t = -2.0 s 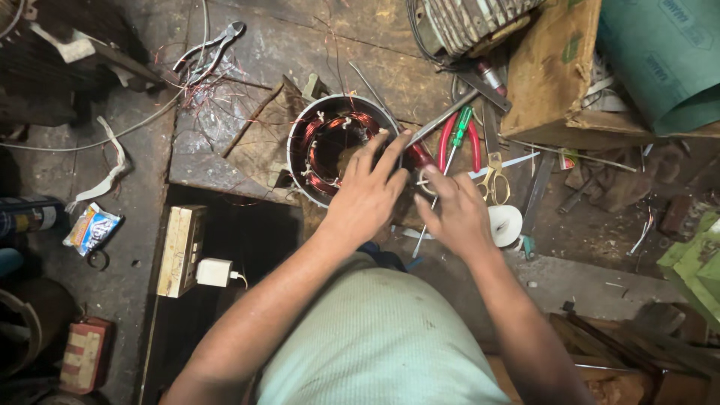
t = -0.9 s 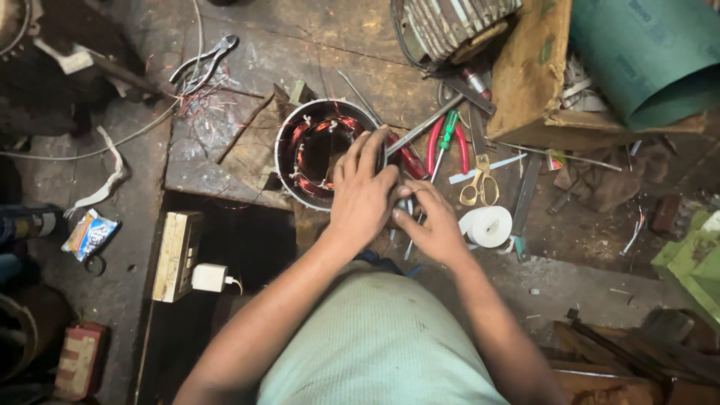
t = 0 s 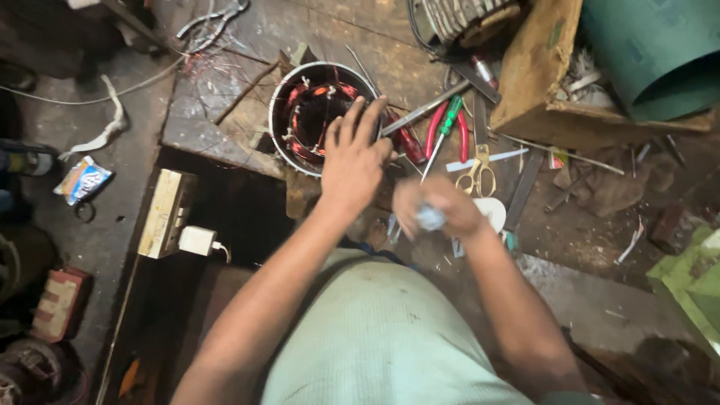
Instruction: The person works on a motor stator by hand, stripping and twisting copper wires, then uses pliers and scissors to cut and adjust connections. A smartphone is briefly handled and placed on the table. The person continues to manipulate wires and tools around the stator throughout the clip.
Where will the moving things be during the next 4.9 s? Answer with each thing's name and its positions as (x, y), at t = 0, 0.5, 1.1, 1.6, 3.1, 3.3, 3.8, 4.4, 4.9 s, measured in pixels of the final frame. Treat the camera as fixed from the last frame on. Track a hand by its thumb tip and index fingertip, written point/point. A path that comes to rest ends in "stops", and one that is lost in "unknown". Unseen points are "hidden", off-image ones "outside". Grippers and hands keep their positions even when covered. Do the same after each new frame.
black electrical tape roll: (429, 217) hidden hidden (533, 193) stops
left hand: (394, 156)/(384, 153) (400, 162)/(389, 153) (333, 157)/(337, 146) (277, 186)/(278, 173) (283, 175)/(248, 136) (274, 149)/(243, 114) (300, 47)/(297, 12) (316, 159)/(313, 153) (327, 183)/(324, 173)
right hand: (427, 195)/(411, 221) (542, 201)/(545, 195) (530, 175)/(540, 169) (405, 210)/(407, 204) (381, 57)/(356, 60) (398, 80)/(369, 72) (373, 196)/(371, 162) (364, 173)/(368, 159) (369, 168)/(366, 164)

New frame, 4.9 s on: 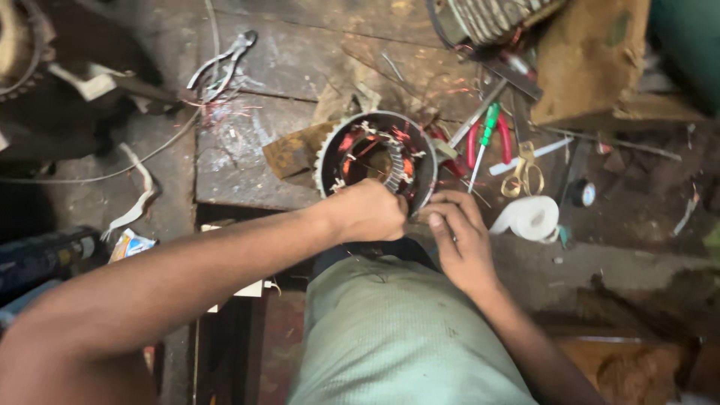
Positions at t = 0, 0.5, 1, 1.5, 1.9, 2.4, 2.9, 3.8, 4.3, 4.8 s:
left hand: (382, 228)/(377, 217) (370, 214)/(377, 202) (364, 212)/(358, 196) (349, 216)/(351, 210) (351, 207)/(366, 197) (384, 160)/(385, 137) (251, 163)/(210, 162) (374, 185)/(368, 173) (381, 163)/(369, 151) (346, 126)/(327, 123)
right hand: (433, 216)/(426, 210) (426, 222)/(416, 218) (404, 223)/(409, 212) (377, 218)/(381, 198) (387, 221)/(398, 203) (449, 193)/(452, 182) (440, 158)/(435, 128) (468, 196)/(466, 186) (466, 172)/(465, 155) (429, 171)/(440, 148)

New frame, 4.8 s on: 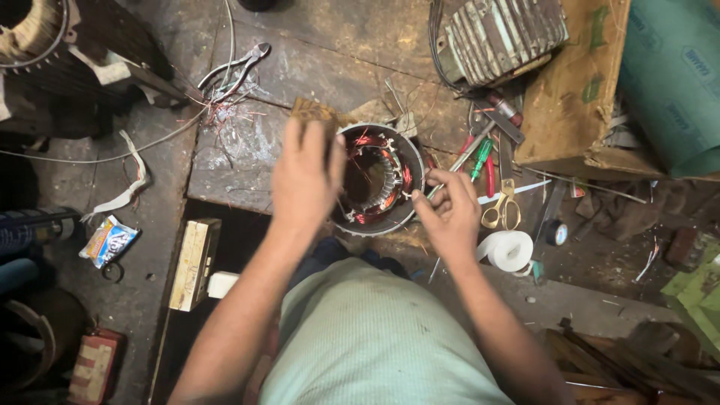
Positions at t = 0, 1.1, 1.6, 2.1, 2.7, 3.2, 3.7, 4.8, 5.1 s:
left hand: (344, 143)/(327, 138) (350, 174)/(343, 162) (380, 220)/(380, 222) (356, 225)/(360, 203) (368, 224)/(356, 210) (304, 358)/(277, 353) (366, 243)/(376, 231) (363, 267)/(356, 263) (364, 262)/(351, 250)
right hand: (416, 195)/(428, 175) (519, 183)/(503, 170) (402, 189)/(411, 185) (625, 264)/(645, 260) (416, 234)/(413, 226) (424, 252)/(402, 221) (438, 236)/(439, 226) (488, 249)/(489, 241) (546, 200)/(550, 192)

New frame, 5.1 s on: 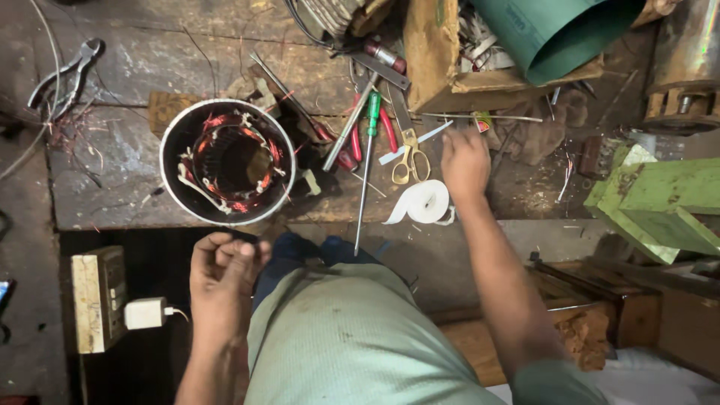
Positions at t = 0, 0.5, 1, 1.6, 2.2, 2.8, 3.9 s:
smartphone: hidden hidden hidden outside (335, 348) outside outside
left hand: (246, 248)/(232, 239) (249, 250)/(244, 243) (249, 251)/(243, 242) (248, 260)/(240, 250) (270, 308)/(333, 279) (161, 403)/(241, 309) outside/(115, 323)
right hand: (446, 139)/(448, 130) (380, 194)/(383, 185) (426, 176)/(427, 162) (426, 43)/(410, 20) (345, 228)/(324, 241) (359, 208)/(325, 228) outside/(47, 337)

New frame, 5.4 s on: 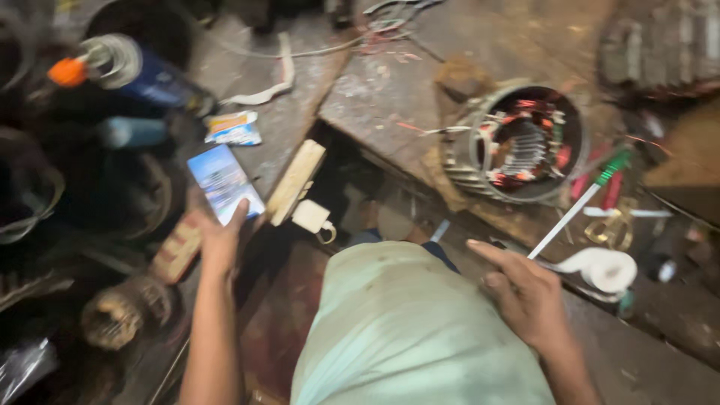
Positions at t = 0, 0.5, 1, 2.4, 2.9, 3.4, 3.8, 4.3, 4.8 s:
gold-handled scissors: (619, 216) (619, 216) (619, 216) (619, 216) (619, 216) (627, 216) (615, 220) (591, 279) (590, 265)
long white insulation sleeve: (332, 48) (332, 48) (274, 49) (526, 205) hidden hidden hidden (708, 164) (695, 144)
left hand: (244, 203)/(203, 185) (268, 200)/(224, 170) (354, 12)/(348, 3) (496, 236)/(510, 218) (514, 244)/(532, 228) (662, 230)/(680, 226) outside (631, 244)/(634, 221) (609, 222)/(603, 212)
right hand: (486, 274)/(480, 244) (530, 290)/(528, 266) (564, 314)/(558, 288) (568, 233)/(570, 219) (534, 238)/(549, 218) (618, 236)/(634, 233) (623, 215)/(610, 218) (588, 316)/(583, 319) (598, 301)/(578, 300)

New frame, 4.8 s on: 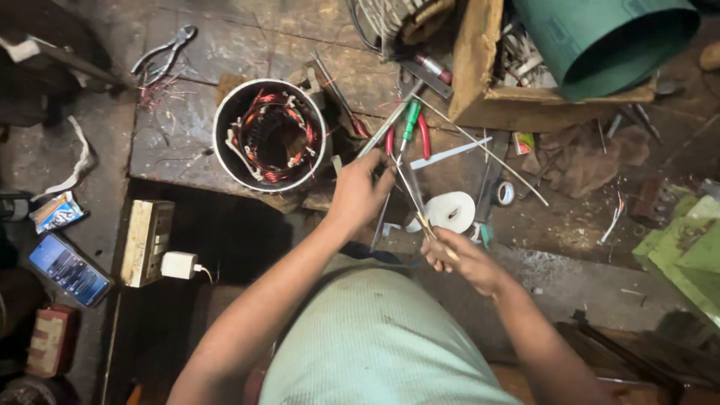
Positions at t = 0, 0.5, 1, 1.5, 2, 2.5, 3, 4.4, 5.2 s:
gold-handled scissors: (421, 214) (425, 203) (410, 170) (410, 170) (410, 170) (410, 170) (410, 170) (410, 170) (466, 198)
long white insulation sleeve: (423, 76) (398, 63) (374, 51) (374, 51) (374, 51) (374, 51) (374, 51) (374, 51) (388, 80)
short white insulation sleeve piece: hidden hidden (416, 207) (399, 211) (375, 216) (343, 223) (335, 224) hidden hidden
left hand: (393, 172)/(388, 165) (406, 192)/(402, 183) (303, 210)/(305, 176) (277, 257)/(266, 245) (282, 213)/(290, 207) (282, 215)/(282, 208) (280, 216)/(281, 207) (242, 164)/(219, 172) (407, 189)/(414, 180)
right hand: (431, 246)/(424, 251) (431, 232)/(422, 228) (409, 215)/(396, 216) (293, 197)/(277, 174) (350, 262)/(356, 237) (319, 223)/(329, 213) (307, 222)/(315, 212) (394, 206)/(398, 200) (457, 238)/(453, 235)

